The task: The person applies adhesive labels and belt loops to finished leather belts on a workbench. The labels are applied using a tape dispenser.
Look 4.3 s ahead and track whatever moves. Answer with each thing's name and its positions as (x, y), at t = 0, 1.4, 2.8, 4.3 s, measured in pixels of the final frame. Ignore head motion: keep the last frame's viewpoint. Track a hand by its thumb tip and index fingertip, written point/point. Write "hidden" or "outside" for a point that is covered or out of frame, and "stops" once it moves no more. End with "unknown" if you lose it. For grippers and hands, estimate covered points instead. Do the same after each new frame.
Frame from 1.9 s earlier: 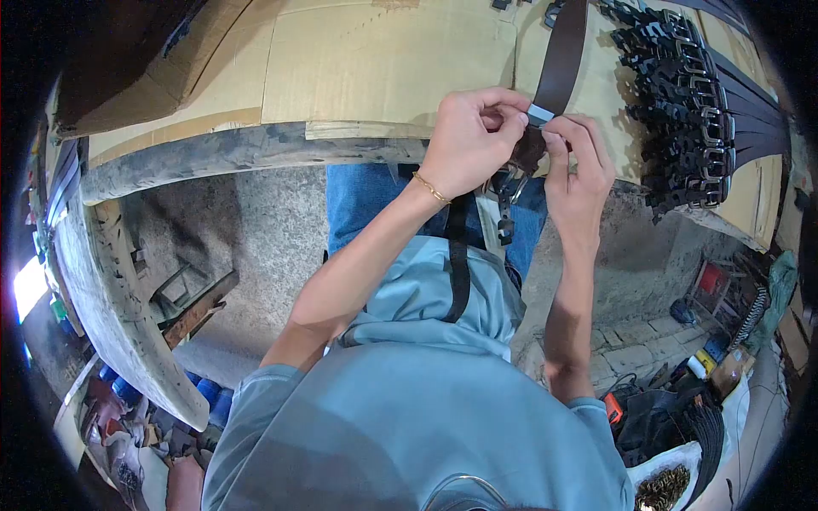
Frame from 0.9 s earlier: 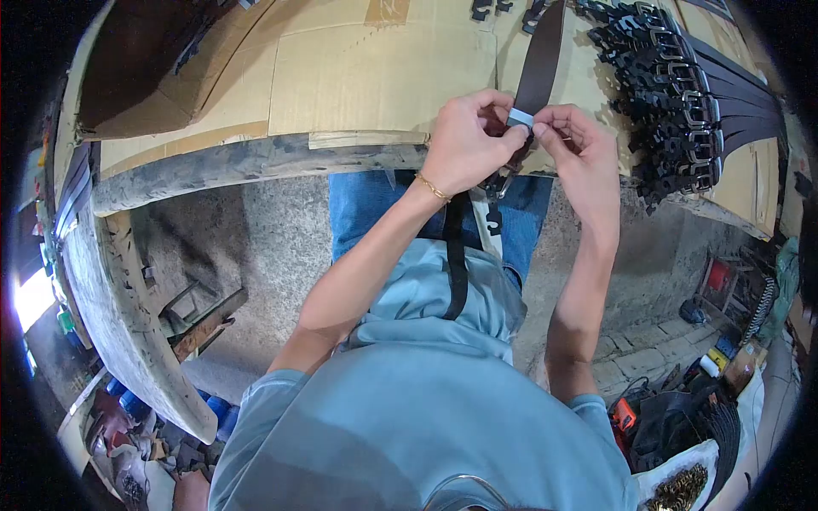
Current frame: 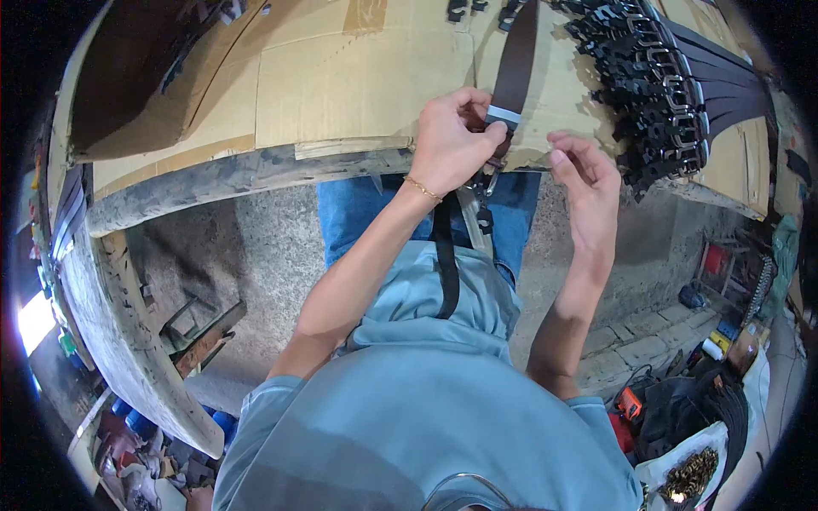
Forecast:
brown leather belt with buckle: (511, 82) (516, 77) (528, 70) (517, 58)
white and black label band: (502, 118) (505, 118) (510, 134) (506, 126)
left hand: (500, 126)/(494, 114) (504, 129)/(496, 109) (501, 139)/(496, 140) (500, 136)/(491, 139)
right hand: (555, 153)/(553, 145) (562, 168)/(556, 159) (513, 141)/(514, 138) (516, 138)/(515, 123)

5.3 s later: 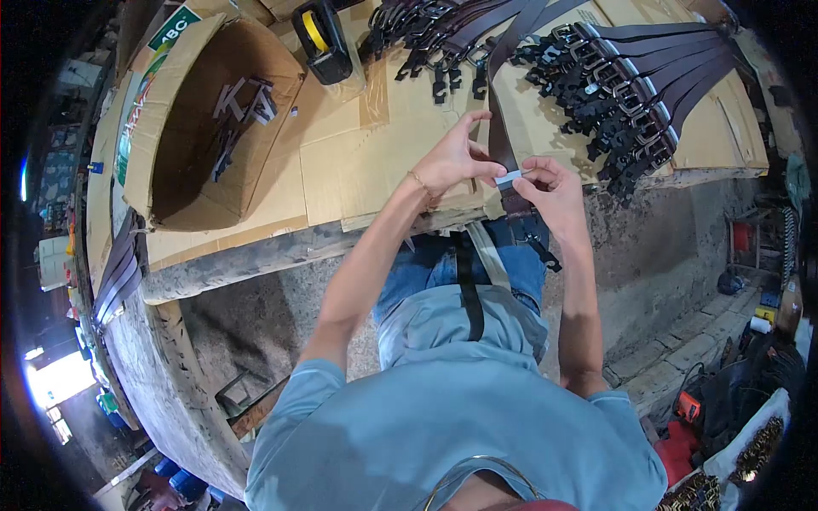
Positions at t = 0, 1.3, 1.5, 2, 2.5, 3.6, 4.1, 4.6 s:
brown leather belt with buckle: (497, 121) (455, 40) (438, 37) (460, 69) (471, 75) (474, 74) (464, 79) (461, 82)
white and black label band: (507, 179) hidden hidden hidden hidden (511, 141) (502, 136) (500, 135)
piece of clear tape: hidden hidden hidden (323, 61) (319, 62) (559, 131) (508, 133) hidden
left hand: (505, 173)/(493, 121) (489, 165)/(491, 113) (471, 156)/(480, 101) (485, 162)/(482, 107) (490, 162)/(488, 108) (504, 134)/(469, 96) (493, 132)/(454, 101) (494, 133)/(456, 102)
right hand: (517, 183)/(521, 166) (315, 50)/(322, 52) (310, 48)/(316, 46) (334, 66)/(333, 53) (330, 65)/(320, 53) (556, 141)/(552, 138) (511, 138)/(510, 134) (509, 136)/(512, 134)

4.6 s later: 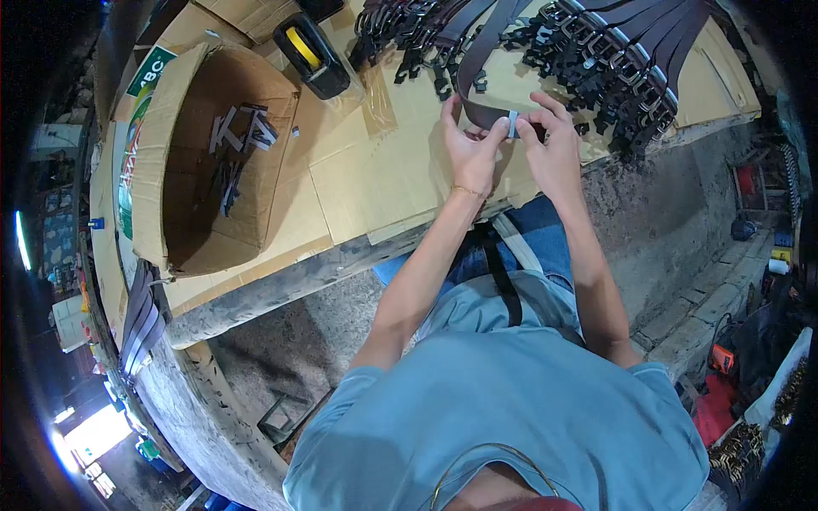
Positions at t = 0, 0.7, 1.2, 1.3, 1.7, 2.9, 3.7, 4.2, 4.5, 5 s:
brown leather belt with buckle: (465, 77) (467, 72) (470, 72) (471, 72) (472, 72) (487, 56) (509, 94) (518, 99) (520, 103) (529, 111)
white and black label band: (513, 124) (511, 121) (513, 119) (513, 124) (513, 129) (524, 138) (493, 170) (504, 180) (510, 192) (524, 200)
left hand: (508, 123)/(462, 97) (507, 121)/(461, 96) (502, 123)/(458, 96) (506, 123)/(461, 97) (508, 124)/(464, 96) (524, 142)/(476, 88) (466, 188)/(495, 176) (472, 164)/(516, 174) (480, 174)/(521, 189) (505, 186)/(532, 197)
right hand: (523, 124)/(524, 121) (520, 127)/(524, 123) (522, 126)/(530, 116) (526, 125)/(531, 112) (521, 121)/(521, 111) (533, 141)/(530, 133) (505, 123)/(496, 124) (514, 128)/(514, 133) (520, 132)/(522, 137) (529, 140)/(531, 147)

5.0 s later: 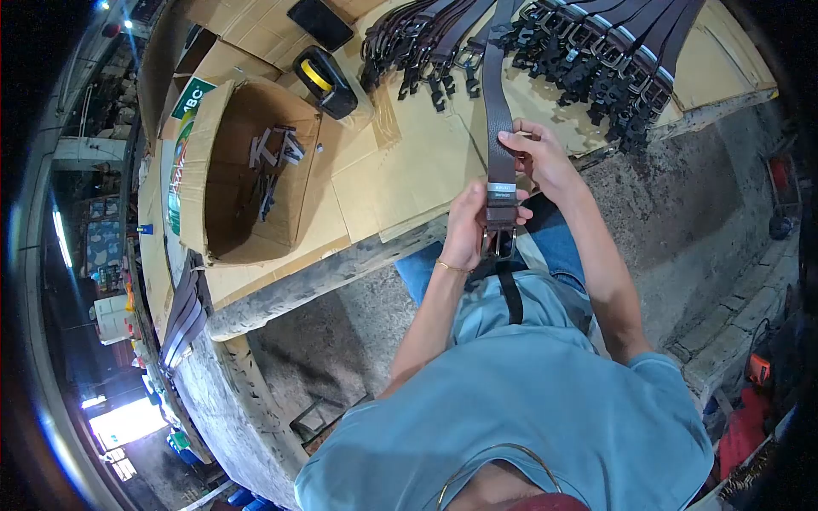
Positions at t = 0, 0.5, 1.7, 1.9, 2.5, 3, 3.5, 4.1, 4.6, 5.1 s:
brown leather belt with buckle: (496, 107) (496, 123) (497, 126) (490, 108) outside hidden hidden outside stops
white and black label band: (502, 190) (497, 203) (506, 207) (486, 218) (384, 203) hidden hidden outside outside outside
left hand: (480, 178)/(511, 188) (486, 199)/(495, 201) (488, 196)/(505, 210) (473, 207)/(487, 220) (377, 193)/(387, 198) unknown
right hand: (501, 135)/(506, 141) (504, 200)/(504, 199) (498, 173)/(498, 175) (497, 139)/(488, 131) outside unknown

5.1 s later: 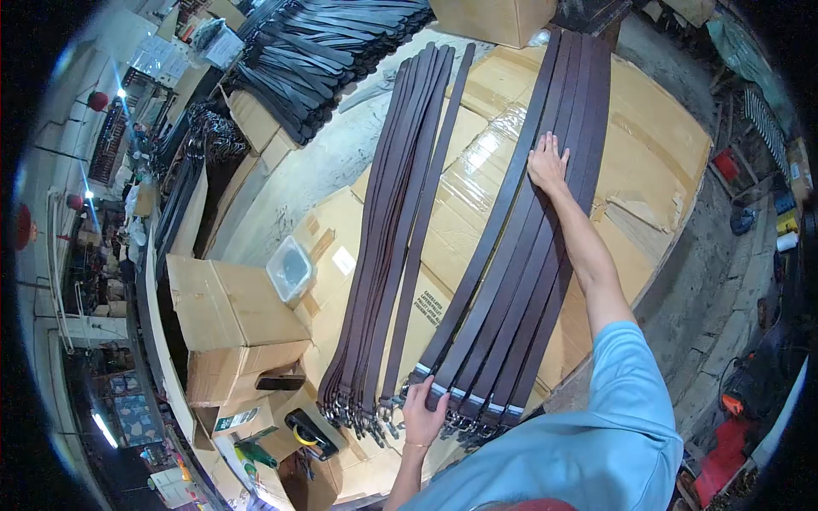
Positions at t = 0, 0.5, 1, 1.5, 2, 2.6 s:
brown leather belt with buckle: (523, 220) (520, 233) (515, 235) (517, 227) (502, 265) (481, 314)
left hand: (446, 396)/(431, 378) (442, 404)/(431, 384) (442, 403)/(428, 384) (443, 396)/(429, 378) (446, 398)/(432, 383) (428, 407)/(416, 390)

